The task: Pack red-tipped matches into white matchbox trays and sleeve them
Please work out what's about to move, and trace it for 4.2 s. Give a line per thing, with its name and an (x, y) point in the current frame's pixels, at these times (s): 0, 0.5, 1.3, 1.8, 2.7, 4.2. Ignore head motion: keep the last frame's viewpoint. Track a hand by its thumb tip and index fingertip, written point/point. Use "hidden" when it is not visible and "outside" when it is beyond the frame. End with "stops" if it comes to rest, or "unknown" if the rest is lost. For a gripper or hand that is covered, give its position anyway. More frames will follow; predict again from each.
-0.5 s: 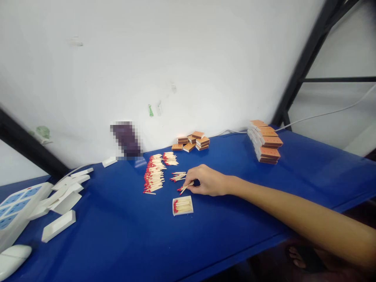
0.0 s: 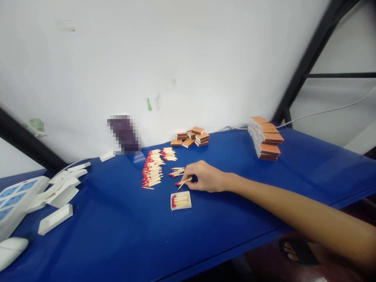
bunch of red-tipped matches: (183, 183) (183, 181) (183, 197) (180, 197) (180, 200) hidden
right hand: (189, 184)/(185, 186) (190, 183)/(184, 184) (187, 201)/(180, 204) (184, 205)/(183, 206) (181, 197)/(185, 199) (191, 183)/(191, 187)

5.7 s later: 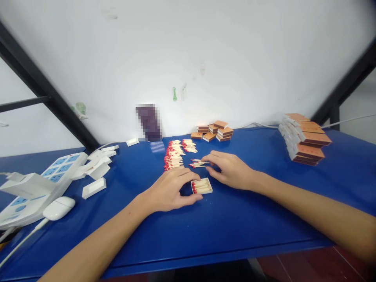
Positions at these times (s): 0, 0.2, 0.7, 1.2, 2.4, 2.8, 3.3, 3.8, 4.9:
left hand: (200, 197)/(200, 181) (197, 190)/(199, 179) (187, 173)/(191, 175) (196, 192)/(197, 181) (189, 178)/(194, 174) (188, 178)/(194, 173) (186, 176)/(194, 167) (185, 176)/(194, 169) (190, 179)/(199, 171)
right hand: (208, 168)/(202, 164) (206, 167)/(201, 164) (206, 170)/(196, 164) (206, 171)/(202, 172) (206, 172)/(207, 174) (206, 173)/(208, 174) (206, 173)/(205, 171) (209, 166)/(210, 168) (208, 172)/(207, 171)

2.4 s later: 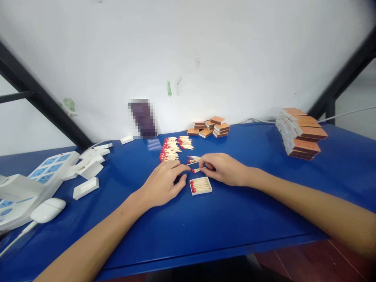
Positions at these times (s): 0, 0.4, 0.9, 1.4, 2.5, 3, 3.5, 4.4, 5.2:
small bunch of red-tipped matches: (197, 170) (198, 170) (199, 171) (199, 171) (199, 171) (199, 172) (200, 172) (199, 172) (199, 183)
left hand: (185, 176)/(191, 171) (184, 176)/(191, 170) (182, 174)/(190, 165) (181, 174)/(190, 166) (186, 177)/(195, 168) (185, 175)/(196, 167) (185, 174)/(183, 184) (184, 174)/(190, 171) (193, 195)/(197, 179)
right hand: (202, 169)/(204, 171) (203, 170)/(205, 171) (202, 170)/(202, 168) (206, 163)/(206, 165) (204, 169)/(204, 168) (204, 171)/(204, 172) (204, 172)/(208, 174) (204, 171)/(205, 173) (206, 184)/(207, 188)

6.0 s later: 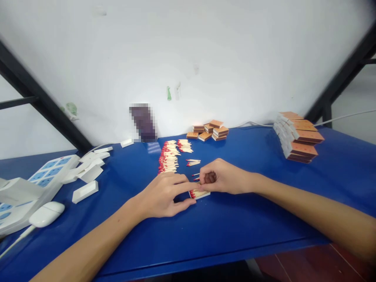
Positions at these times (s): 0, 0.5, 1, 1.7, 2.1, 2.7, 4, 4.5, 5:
white matchbox tray: (200, 192) (199, 189) (199, 186) (196, 180) (197, 181) (196, 182) (197, 180) (198, 180) (196, 177)
orange matchbox sleeve: (221, 130) (221, 130) (221, 130) (221, 130) (221, 130) (221, 130) (221, 131) (219, 135) (209, 161)
left hand: (193, 200)/(200, 189) (191, 196)/(202, 185) (192, 195)/(195, 185) (191, 187)/(191, 174) (192, 189)/(194, 181) (192, 189)/(195, 177) (190, 186)/(197, 180) (191, 186)/(198, 177) (189, 184)/(196, 176)
right hand: (199, 190)/(205, 190) (207, 176)/(202, 174) (207, 175)/(209, 176) (203, 177)/(204, 180) (201, 180)/(203, 184) (201, 180)/(199, 182) (217, 144)/(212, 137) (224, 139)/(216, 130) (212, 165)/(204, 161)

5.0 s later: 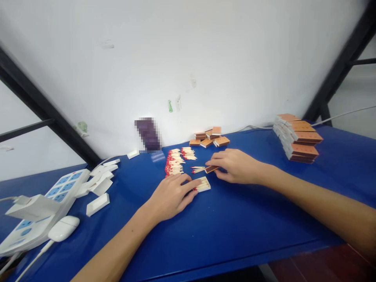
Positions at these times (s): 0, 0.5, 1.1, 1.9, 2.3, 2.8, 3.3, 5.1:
orange matchbox sleeve: (213, 168) (210, 172) (210, 178) (211, 179) (210, 178) (211, 181) (202, 196) (204, 198)
left hand: (196, 192)/(202, 183) (194, 190)/(197, 179) (194, 192)/(199, 178) (192, 194)/(199, 181) (192, 194)/(200, 181) (194, 194)/(199, 180) (205, 216)/(199, 184) unknown
right hand: (216, 171)/(208, 168) (215, 179)/(209, 173) (216, 187)/(205, 173) (216, 187)/(207, 176) (215, 187)/(207, 175) (216, 190)/(208, 178) (208, 206)/(200, 194) (208, 207)/(200, 197)

